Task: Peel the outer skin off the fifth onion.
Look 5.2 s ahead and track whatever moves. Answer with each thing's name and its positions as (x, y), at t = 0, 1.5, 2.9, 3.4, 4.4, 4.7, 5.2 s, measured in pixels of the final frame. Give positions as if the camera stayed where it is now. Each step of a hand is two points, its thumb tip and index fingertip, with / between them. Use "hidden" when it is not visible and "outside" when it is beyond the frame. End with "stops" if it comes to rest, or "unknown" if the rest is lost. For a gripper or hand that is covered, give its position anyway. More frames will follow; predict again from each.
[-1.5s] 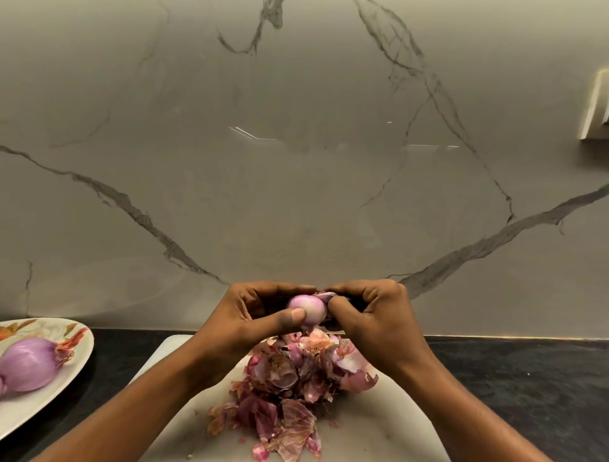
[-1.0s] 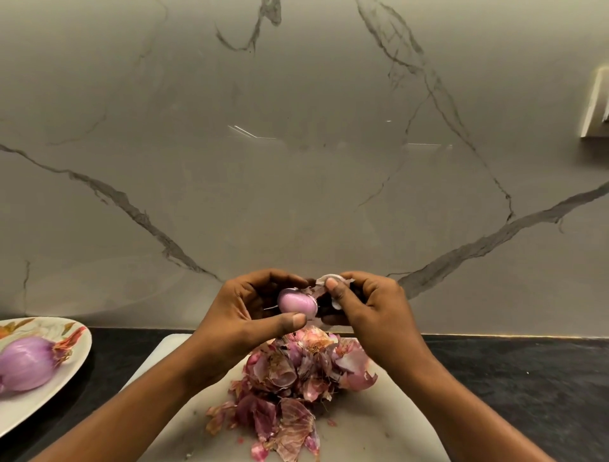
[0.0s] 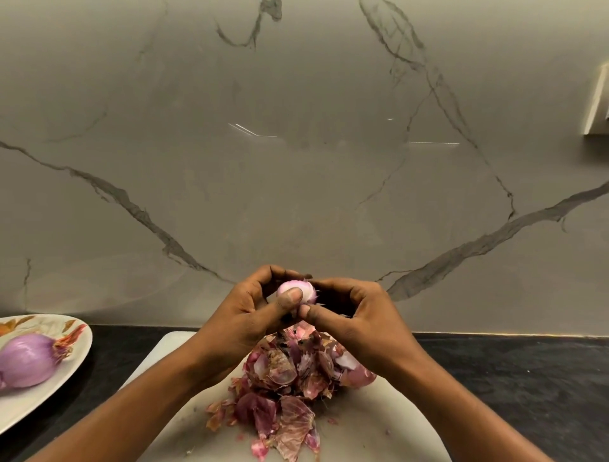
left hand: (296, 296)/(302, 283) (293, 306)/(298, 265) (297, 303)/(299, 267) (296, 300)/(306, 276) (278, 274)/(303, 282) (290, 285)/(302, 292) (292, 286)/(301, 299)
right hand: (304, 310)/(303, 280) (344, 271)/(339, 278) (332, 276)/(330, 294) (321, 292)/(315, 277) (324, 294)/(319, 278) (306, 308)/(305, 279) (326, 299)/(312, 291)

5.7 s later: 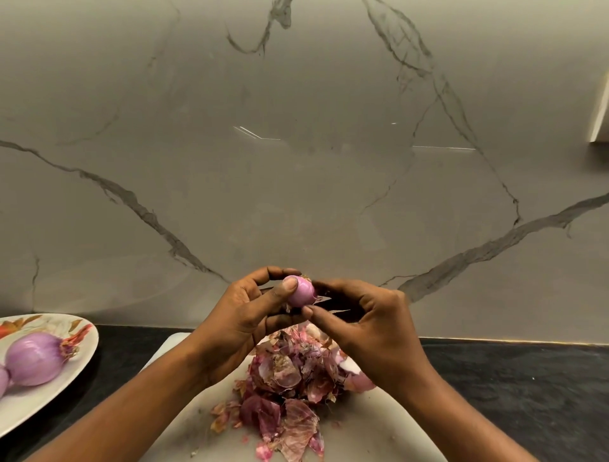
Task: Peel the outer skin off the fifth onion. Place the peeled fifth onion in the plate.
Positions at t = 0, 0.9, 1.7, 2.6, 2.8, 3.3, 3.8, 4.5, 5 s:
small red onion: (300, 291) (296, 293) (302, 292) (286, 283) (290, 289) (297, 292) (136, 313) outside outside
left hand: (292, 284)/(300, 275) (285, 285)/(308, 269) (287, 282)/(309, 270) (273, 261)/(293, 280) (279, 264)/(298, 285) (295, 281)/(287, 279) (151, 328)/(143, 290) outside outside
right hand: (309, 312)/(311, 281) (331, 301)/(325, 289) (338, 282)/(335, 288) (325, 309)/(316, 289) (314, 303)/(314, 289) (314, 311)/(317, 305) (308, 322)/(312, 334) (296, 357)/(293, 359) (295, 367)/(285, 370)

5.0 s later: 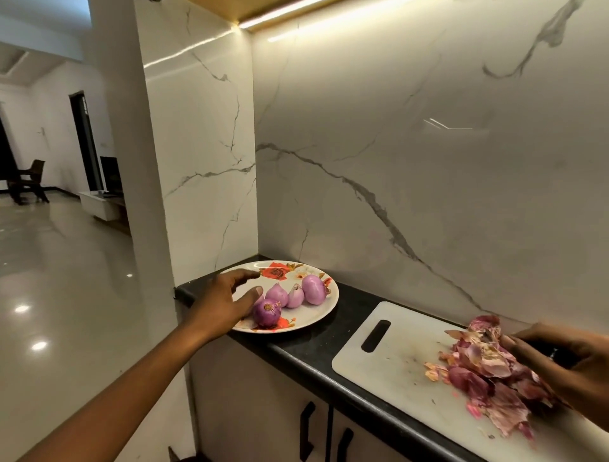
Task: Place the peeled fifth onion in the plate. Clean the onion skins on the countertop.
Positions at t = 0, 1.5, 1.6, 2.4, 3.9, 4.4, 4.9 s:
white cutting board: (447, 395) (447, 395) (447, 395) (480, 402) (462, 387) (445, 404) (425, 400)
pile of onion skins: (490, 373) (490, 373) (490, 373) (490, 373) (490, 373) (523, 344) (529, 312)
left hand: (261, 288)/(261, 270) (387, 384)/(383, 357) (377, 370)/(373, 342) (365, 345)/(367, 350) (329, 322)/(336, 327) (312, 310)/(316, 313) (311, 302)/(315, 310)
right hand: (514, 361)/(507, 358) outside outside/(497, 457) (559, 420)/(551, 405) (425, 360)/(392, 328) (491, 345)/(468, 327) (501, 367)/(474, 343)

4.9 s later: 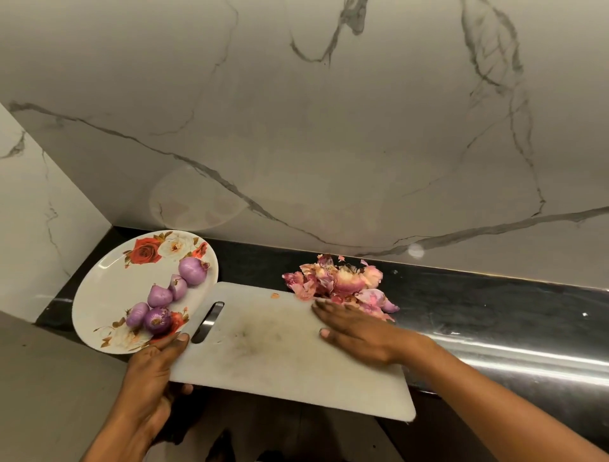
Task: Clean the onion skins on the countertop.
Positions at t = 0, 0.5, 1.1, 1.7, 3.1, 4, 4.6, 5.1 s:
white cutting board: (290, 343) (297, 333) (304, 332) (265, 341) (270, 343) (528, 413) outside (578, 452)
left hand: (191, 336)/(197, 331) (197, 331)/(203, 328) (202, 327)/(210, 324) (161, 335)/(170, 331) (134, 340)/(141, 325) (422, 371)/(428, 363) (478, 405)/(483, 399) (417, 360)/(417, 373)
right hand: (324, 333)/(313, 304) (265, 354)/(246, 321) (231, 378)/(210, 340) (323, 386)/(300, 346) (355, 290)/(353, 265) (524, 372)/(539, 334) (514, 401)/(526, 370) (450, 358)/(461, 330)

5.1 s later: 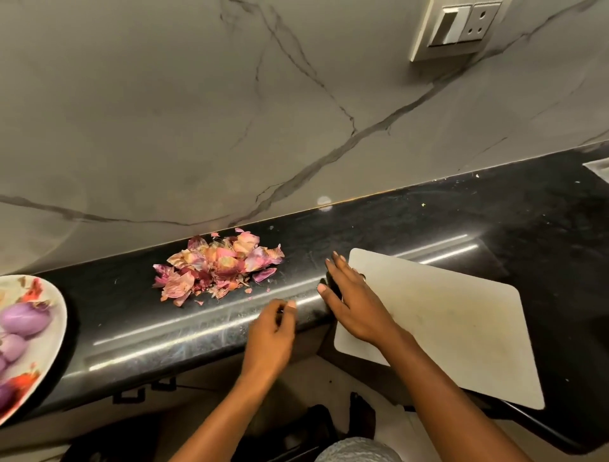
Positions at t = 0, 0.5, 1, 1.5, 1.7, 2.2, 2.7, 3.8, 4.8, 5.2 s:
pile of onion skins: (217, 266) (216, 265) (212, 272) (208, 258) (221, 255) (202, 244) (66, 330) outside outside outside
left hand: (292, 299)/(297, 310) (154, 270)/(137, 264) (183, 247)/(187, 239) (190, 246)/(197, 237) (205, 246)/(204, 232) (175, 233)/(177, 216) (1, 335)/outside outside outside outside
right hand: (321, 285)/(328, 256) (262, 244)/(281, 225) (210, 242)/(216, 227) (205, 249)/(194, 240) (214, 248)/(205, 241) (194, 232)/(181, 225) (24, 321)/outside outside outside outside

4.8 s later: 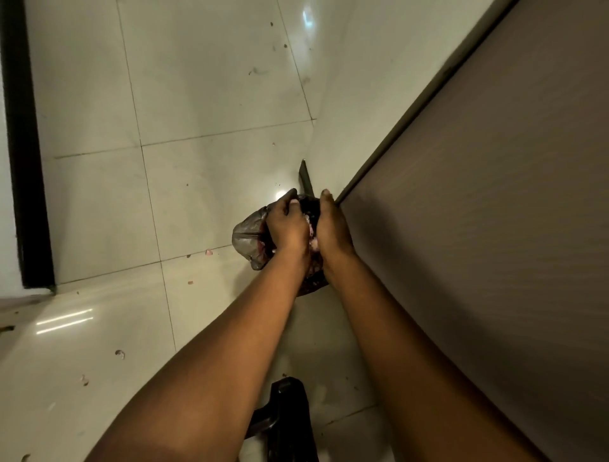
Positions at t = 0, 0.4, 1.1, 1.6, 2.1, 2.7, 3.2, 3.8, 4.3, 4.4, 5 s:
left hand: (294, 206)/(297, 196) (302, 193)/(327, 198) unknown
right hand: (324, 184)/(313, 196) (330, 205)/(312, 215) unknown

